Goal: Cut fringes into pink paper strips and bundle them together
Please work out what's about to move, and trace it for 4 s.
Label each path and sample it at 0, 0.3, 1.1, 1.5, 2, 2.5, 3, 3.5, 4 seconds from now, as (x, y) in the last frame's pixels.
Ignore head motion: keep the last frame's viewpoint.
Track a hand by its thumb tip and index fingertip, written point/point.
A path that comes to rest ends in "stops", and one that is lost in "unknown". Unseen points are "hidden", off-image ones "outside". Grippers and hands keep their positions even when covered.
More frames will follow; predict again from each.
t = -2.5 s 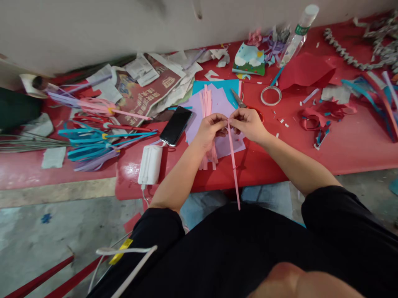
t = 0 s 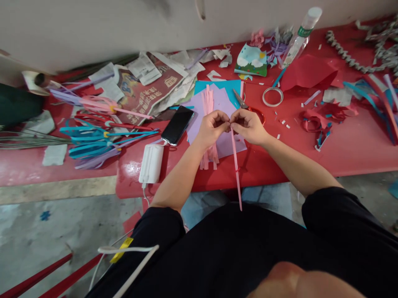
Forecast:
long thin pink paper stick: (236, 166) (233, 166) (223, 166) (230, 159) (234, 168) (231, 161) (232, 163) (236, 165) (229, 165)
left hand: (232, 125)/(228, 122) (229, 124)/(227, 121) (230, 117)/(230, 122) (228, 117)/(228, 117) (228, 120)/(229, 113) (232, 121)/(231, 112) (235, 123)/(232, 116) (231, 121)/(228, 127) (228, 122)/(226, 126)
right hand: (229, 126)/(233, 124) (227, 124)/(232, 123) (233, 123)/(225, 118) (235, 123)/(223, 116) (234, 123)/(225, 120) (228, 119)/(233, 115) (230, 116)/(234, 119) (228, 119)/(233, 123) (229, 122)/(226, 122)

